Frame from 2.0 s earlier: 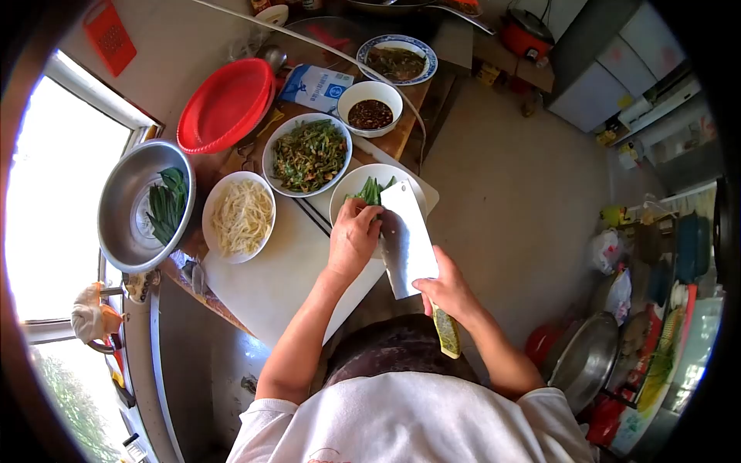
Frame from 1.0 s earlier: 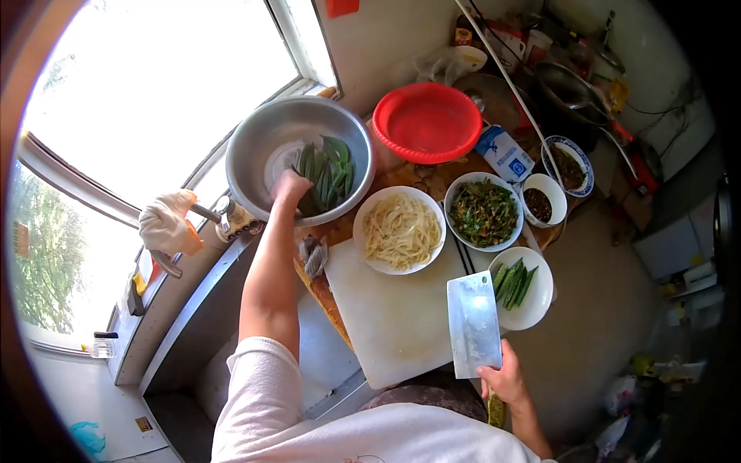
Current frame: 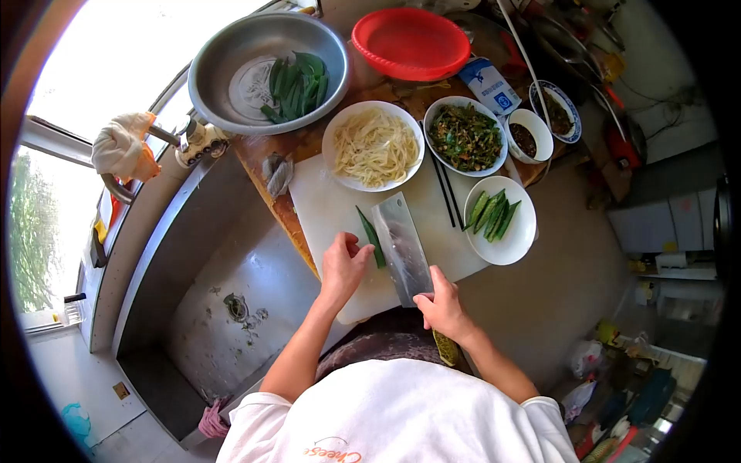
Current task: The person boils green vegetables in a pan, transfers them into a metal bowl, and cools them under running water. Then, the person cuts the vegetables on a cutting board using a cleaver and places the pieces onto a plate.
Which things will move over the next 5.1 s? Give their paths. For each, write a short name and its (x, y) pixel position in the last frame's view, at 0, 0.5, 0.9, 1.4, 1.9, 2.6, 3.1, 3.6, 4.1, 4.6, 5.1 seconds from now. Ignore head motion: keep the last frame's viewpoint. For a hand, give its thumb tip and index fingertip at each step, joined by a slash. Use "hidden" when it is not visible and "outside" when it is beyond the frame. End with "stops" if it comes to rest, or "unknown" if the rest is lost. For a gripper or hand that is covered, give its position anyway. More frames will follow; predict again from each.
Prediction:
steel cleaver: (406, 260) (401, 264) (393, 261) (383, 263) (425, 264) (469, 275) (519, 266) (526, 263) (480, 253) (470, 242) (447, 248)
green okra pod: (372, 237) (371, 239) (366, 239) (364, 244) (368, 240) (453, 226) (516, 227) hidden hidden hidden hidden
green okra pod: hidden hidden hidden hidden hidden hidden hidden hidden hidden (279, 68) (368, 225)
left hand: (368, 246)/(355, 242) (370, 243)/(362, 236) (366, 244)/(359, 239) (357, 247)/(350, 240) (360, 255)/(352, 247) (446, 243)/(445, 227) (503, 228)/(521, 223) (422, 174)/(419, 175) (264, 80)/(262, 77) (274, 71)/(270, 69) (355, 227)/(362, 214)
right hand: (420, 295)/(424, 278) (414, 295)/(419, 270) (412, 289)/(412, 268) (404, 296)/(405, 272) (431, 296)/(436, 272) (469, 309)/(472, 285) (515, 294)/(519, 273) (521, 296)/(528, 277) (480, 291)/(485, 268) (470, 283)/(476, 260) (456, 287)/(459, 267)

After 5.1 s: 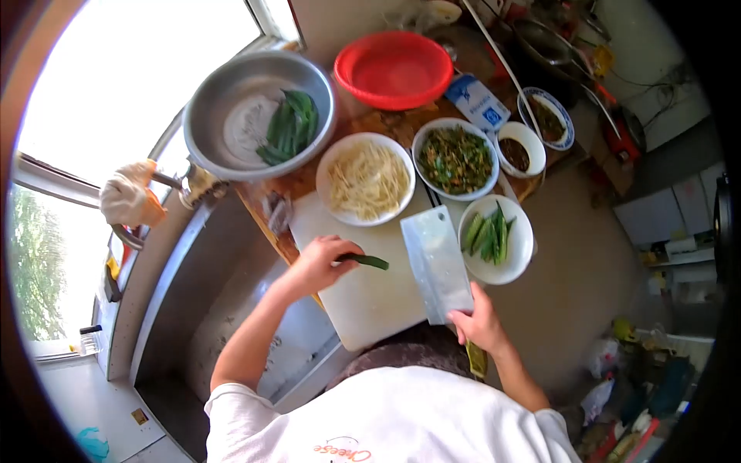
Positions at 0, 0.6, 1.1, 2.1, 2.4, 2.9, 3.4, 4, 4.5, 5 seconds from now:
steel cleaver: (440, 275) (397, 291) (390, 292) (430, 285) (405, 306) (505, 292) (538, 283) (494, 280) (469, 273) (421, 281)
green okra pod: (364, 259) (369, 283) (370, 285) (369, 283) (372, 284) (494, 250) (514, 237) hidden hidden hidden
green okra pod: hidden hidden hidden hidden hidden hidden hidden hidden (270, 108) (373, 268)
left hand: (350, 262)/(356, 250) (363, 302)/(367, 295) (364, 299)/(368, 289) (365, 297)/(353, 287) (375, 293)/(361, 278) (489, 263)/(490, 241) (494, 246)/(496, 237) (266, 116)/(268, 113) (267, 119)/(261, 112) (371, 275)/(361, 270)
right hand: (451, 312)/(454, 292) (437, 312)/(426, 300) (429, 307)/(418, 296) (444, 311)/(442, 285) (419, 331)/(414, 308) (501, 323)/(504, 299) (532, 312)/(537, 294) (499, 314)/(501, 292) (478, 309)/(478, 286) (434, 315)/(441, 298)

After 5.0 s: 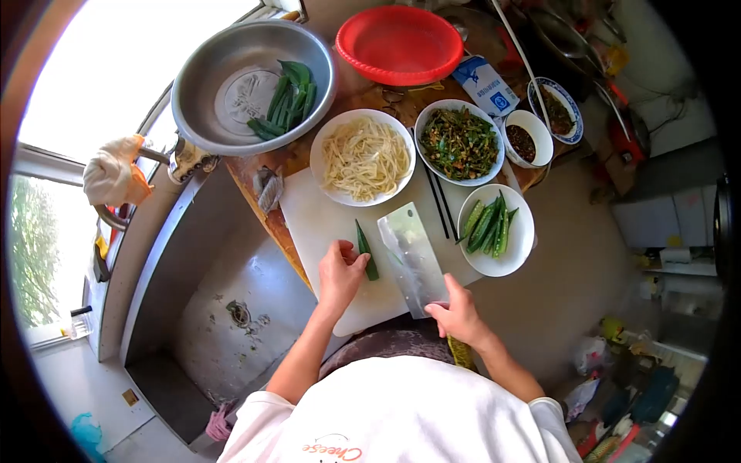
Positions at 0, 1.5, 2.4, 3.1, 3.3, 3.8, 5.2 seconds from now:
steel cleaver: (417, 270) (389, 277) (425, 290) (533, 281) (541, 277) (534, 273) (487, 249)
green okra pod: (366, 252) (361, 254) (397, 256) (508, 228) (517, 230) hidden hidden
left hand: (364, 259)/(353, 253) (356, 262)/(348, 254) (394, 266)/(386, 246) (495, 243)/(500, 229) (505, 247)/(511, 238) (483, 222)/(484, 221) (298, 94)/(285, 95)
right hand: (429, 306)/(436, 289) (406, 309)/(410, 285) (430, 323)/(431, 295) (526, 307)/(535, 287) (535, 304)/(542, 282) (529, 302)/(535, 282) (485, 285)/(492, 255)

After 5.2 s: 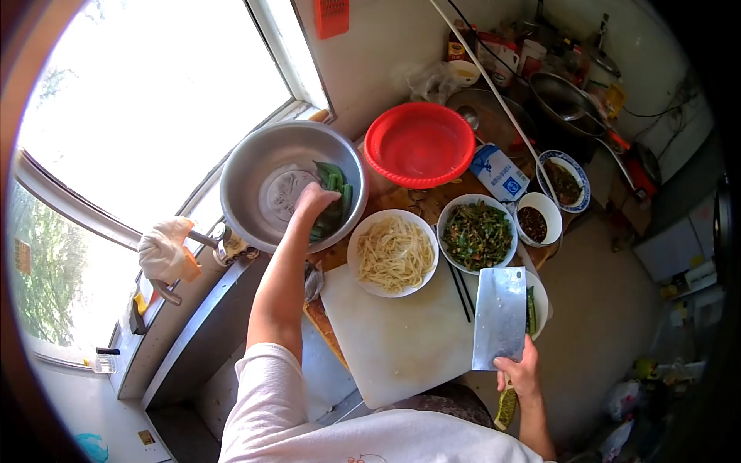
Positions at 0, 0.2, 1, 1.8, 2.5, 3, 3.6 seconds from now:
steel cleaver: (500, 330) (500, 331) (470, 355) (434, 362) (426, 359) (431, 357) (458, 361)
green okra pod: hidden (312, 216) (415, 345) (405, 352) (402, 351) (405, 352) (415, 355)
green okra pod: hidden (322, 210) (407, 336) stops
left hand: (334, 197)/(322, 196) (322, 194)/(318, 200) (383, 350)/(386, 343) (406, 368)/(408, 361) (405, 367)/(407, 359) (403, 364)/(405, 358) (394, 339)/(395, 330)
right hand: (498, 360)/(505, 334) (499, 362)/(506, 335) (475, 383)/(478, 362) (464, 380)/(458, 367) (458, 373)/(447, 362) (460, 373)/(452, 355) (481, 386)/(484, 367)

